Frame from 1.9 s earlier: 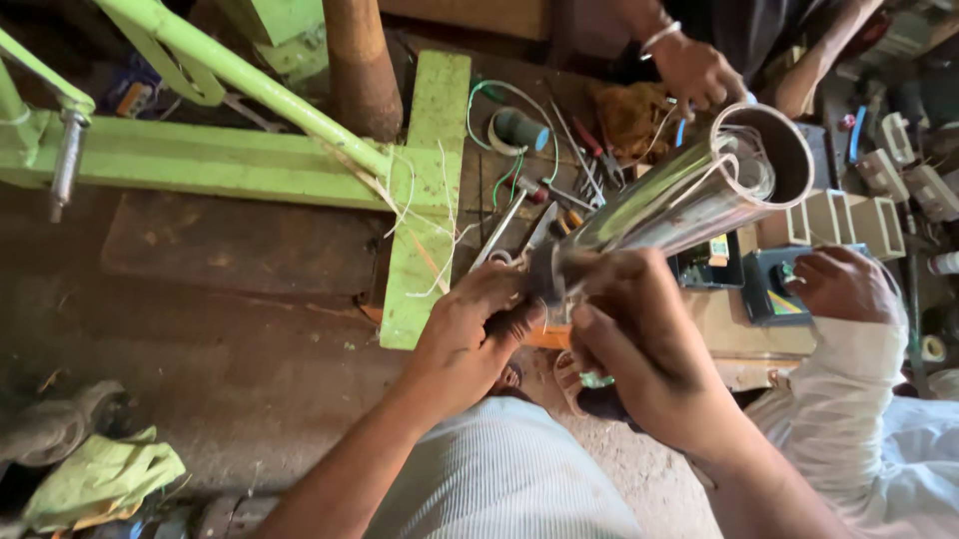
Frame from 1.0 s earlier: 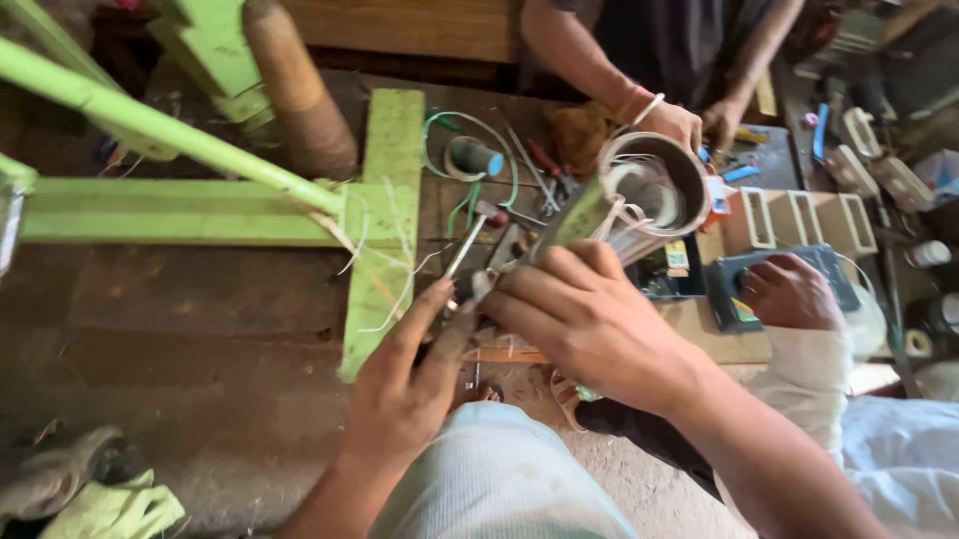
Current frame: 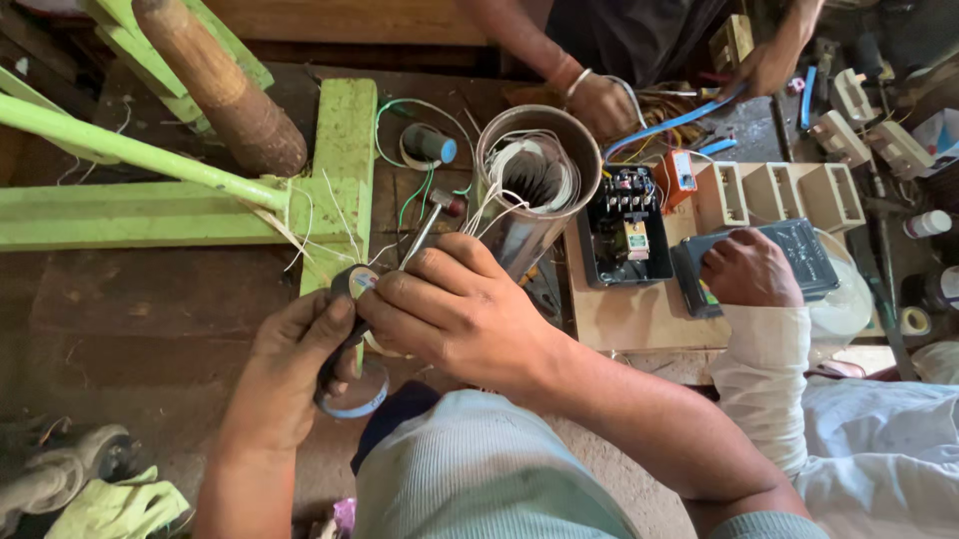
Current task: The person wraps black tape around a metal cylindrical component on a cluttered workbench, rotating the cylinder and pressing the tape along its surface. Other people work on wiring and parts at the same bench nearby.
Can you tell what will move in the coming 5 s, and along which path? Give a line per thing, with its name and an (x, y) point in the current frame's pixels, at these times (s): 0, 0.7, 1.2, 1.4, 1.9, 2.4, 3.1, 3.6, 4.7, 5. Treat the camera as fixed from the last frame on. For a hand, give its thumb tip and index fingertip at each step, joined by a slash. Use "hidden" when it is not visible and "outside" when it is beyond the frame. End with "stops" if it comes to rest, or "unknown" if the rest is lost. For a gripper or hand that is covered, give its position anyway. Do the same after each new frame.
black tape roll: (354, 289) (377, 364) (332, 274) (371, 279) (387, 363) (353, 280) (453, 336) (419, 278) (447, 265) (472, 259)
blue cable with taped splice and white leads: (348, 337) (367, 319) (367, 308) (369, 320) (363, 329) (379, 309) (425, 293) (396, 308) (478, 287) (454, 287)
left hand: (350, 300)/(366, 319) (350, 350)/(347, 316) (336, 312)/(330, 321) (364, 289)/(371, 316) (346, 336)/(343, 315) (357, 315)/(335, 323) (419, 310)/(434, 285) (428, 308)/(421, 302) (444, 290)/(448, 275) (458, 316)/(464, 292)
right hand: (391, 338)/(365, 297) (424, 306)/(382, 277) (421, 308)/(381, 277) (414, 327)/(384, 282) (411, 334)/(380, 292) (416, 336)/(386, 280) (462, 308)/(433, 264) (455, 297)/(462, 267) (494, 310)/(501, 312) (510, 319)/(518, 293)

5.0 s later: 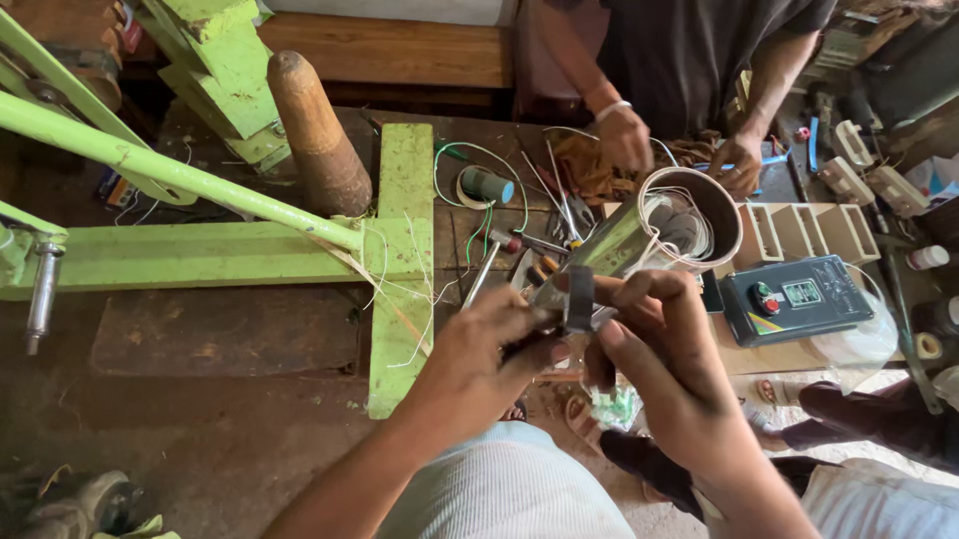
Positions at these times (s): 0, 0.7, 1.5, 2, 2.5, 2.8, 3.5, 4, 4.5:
black tape roll: (578, 299) (582, 287) (560, 254) (565, 244) (529, 305) (526, 328) (556, 302) (549, 264) (565, 237)
blue cable with taped splice and white leads: (551, 325) (552, 311) (583, 284) (566, 280) (541, 294) (517, 306) (527, 304) (573, 273) (577, 278)
left hand: (560, 353)/(559, 330) (580, 335)/(560, 314) (585, 281)/(575, 304) (567, 269)/(552, 269) (512, 315)/(515, 288) (482, 330)/(481, 306) (530, 305)/(506, 291) (575, 257)/(548, 275) (553, 307)/(580, 268)
right hand: (619, 356)/(628, 331) (636, 330)/(649, 308) (618, 307)/(636, 290) (613, 272)/(604, 236) (583, 337)/(558, 290) (581, 348)/(563, 280) (551, 334)/(581, 304) (596, 311)/(611, 291) (628, 264)/(619, 226)

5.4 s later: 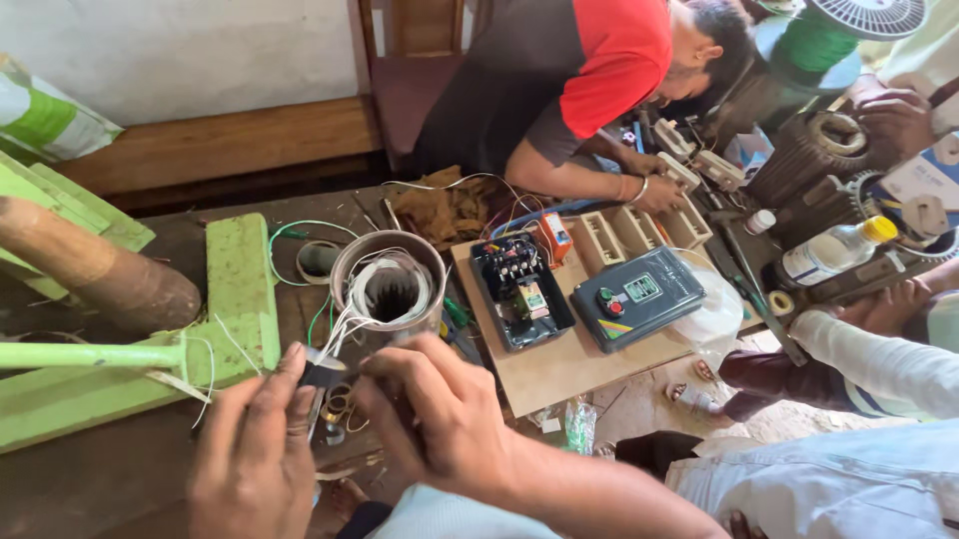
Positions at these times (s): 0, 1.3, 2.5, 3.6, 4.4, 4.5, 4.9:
black tape roll: (319, 368) (374, 494) (415, 488) (355, 484) (344, 473) (322, 458) (344, 424)
blue cable with taped splice and white leads: (315, 401) (296, 391) (363, 425) (342, 443) (357, 433) (340, 432) (376, 421)
left hand: (312, 385)/(297, 351) (312, 385)/(289, 376) (354, 446)/(364, 449) (328, 480)/(321, 446) (350, 483)/(340, 453) (343, 486)/(329, 463) (347, 466)/(364, 450)
right hand: (356, 389)/(361, 344) outside/(388, 498) (418, 523)/(431, 512) (368, 531)/(366, 497) (383, 477)/(371, 419) (378, 471)/(362, 417) (392, 451)/(396, 442)

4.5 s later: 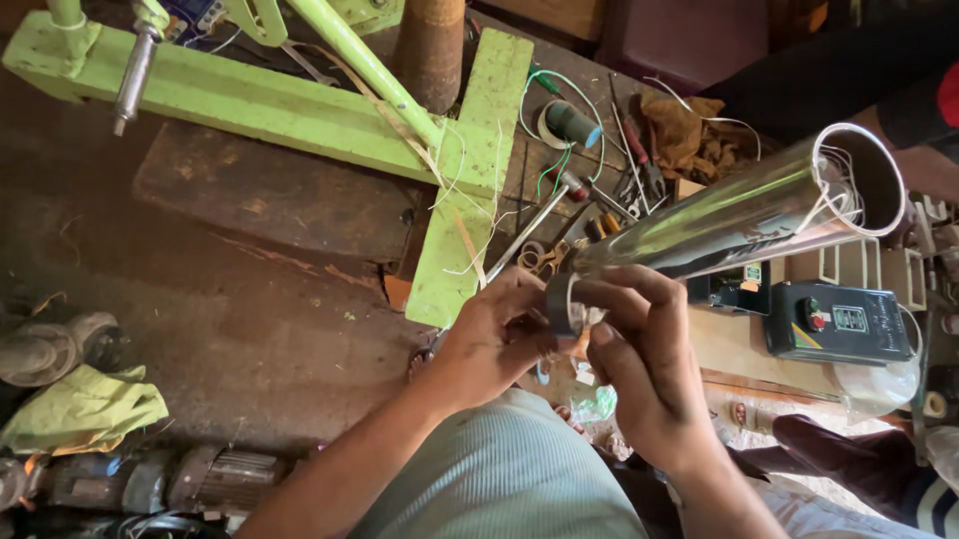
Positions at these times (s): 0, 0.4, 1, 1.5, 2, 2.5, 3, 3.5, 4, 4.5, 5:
black tape roll: (563, 305) (578, 288) (574, 289) (549, 296) (550, 323) (542, 296) (504, 270) (539, 281) (585, 323) (547, 279) (515, 253)
blue cable with taped splice and white leads: (592, 293) (603, 301) (607, 307) (601, 296) (559, 304) (559, 296) (533, 290) (577, 283) (561, 295) (570, 288) (553, 275)
left hand: (571, 339)/(565, 313) (576, 324)/(574, 319) (582, 312)/(574, 325) (554, 329)/(547, 321) (509, 334)/(517, 305) (510, 314)/(517, 314) (497, 289)/(505, 296) (517, 322)/(520, 298) (511, 314)/(514, 299) (519, 289)/(516, 315) (522, 280)/(515, 291)
right hand: (615, 345)/(626, 293) (592, 333)/(610, 329) (603, 337)/(624, 331) (603, 351)/(619, 341) (553, 347)/(583, 318) (537, 339)/(565, 336) (556, 340)/(578, 336) (549, 349)/(560, 313) (570, 330)/(608, 332) (554, 318)/(586, 319) (583, 331)/(612, 332)

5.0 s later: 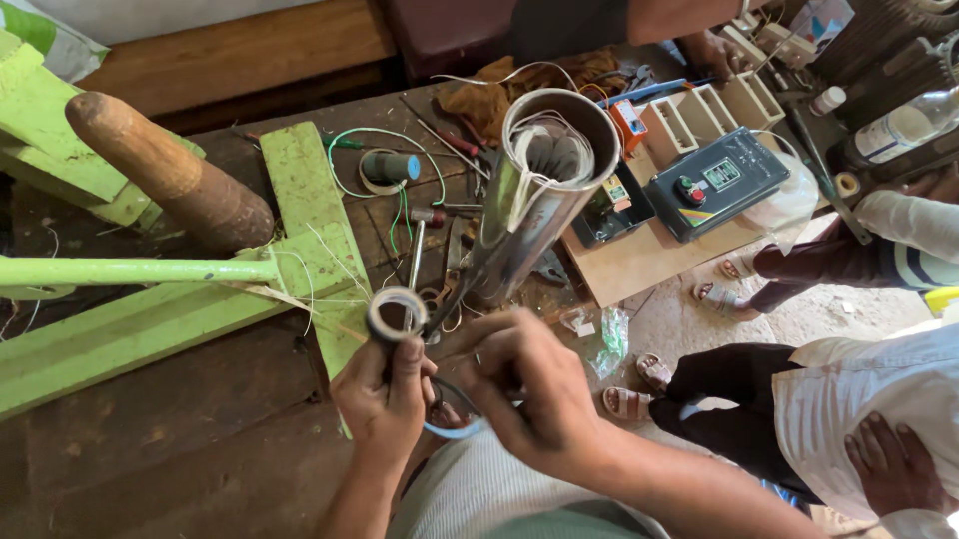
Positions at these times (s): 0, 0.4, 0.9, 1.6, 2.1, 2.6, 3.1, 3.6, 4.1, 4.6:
black tape roll: (397, 317) (472, 351) (434, 303) (439, 284) (450, 298) (509, 320) (452, 280) (426, 287) (489, 295) (508, 265)
blue cable with taped splice and white leads: (442, 311) (454, 325) (460, 317) (466, 294) (483, 291) (481, 287) (477, 294) (464, 295) (476, 297) (478, 279)
left hand: (416, 338)/(422, 346) (429, 350)/(425, 335) (432, 321)/(444, 336) (438, 308)/(447, 317) (476, 332)/(474, 317) (476, 316)/(470, 289) (456, 301)/(466, 313) (446, 310)/(448, 302) (484, 328)/(475, 315) (495, 279)/(465, 280)
right hand: (466, 370)/(485, 359) (471, 375)/(492, 362) (476, 350)/(491, 336) (485, 332)/(504, 322) (522, 316)/(524, 290) (524, 308)/(542, 299) (485, 327)/(498, 316) (499, 322)/(516, 306) (526, 311)/(541, 289) (525, 269)/(541, 245)

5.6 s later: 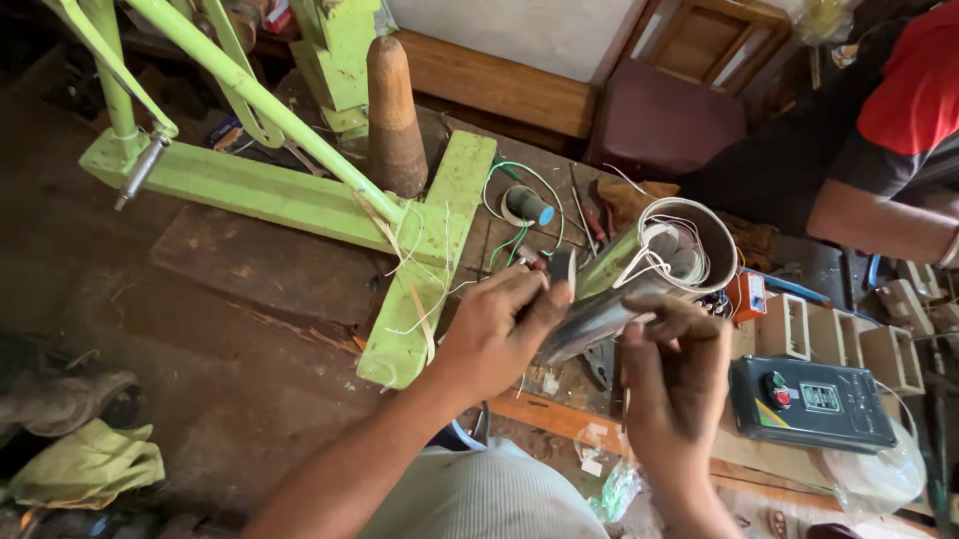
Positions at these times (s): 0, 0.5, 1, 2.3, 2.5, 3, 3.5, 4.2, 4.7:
black tape roll: (560, 273) (564, 304) (598, 342) (579, 271) (591, 276) (573, 264) (567, 307) (498, 499) (516, 427)
blue cable with taped splice and white leads: (566, 299) (539, 310) (575, 310) (553, 297) (577, 291) (566, 294) (545, 286) (468, 287) (484, 306)
left hand: (573, 304)/(555, 294) (561, 336)/(552, 310) (570, 330)/(569, 305) (586, 303)/(573, 278) (605, 274)/(588, 295) (559, 315)/(587, 288) (553, 284)/(558, 258) (529, 294)/(505, 287) (489, 437)/(496, 399)
right hand: (637, 328)/(664, 326) (635, 342)/(633, 315) (639, 339)/(661, 325) (652, 307)/(649, 285) (611, 335)/(633, 315) (616, 288)/(619, 253) (568, 327)/(570, 291) outside/(471, 489) (508, 463)/(524, 440)

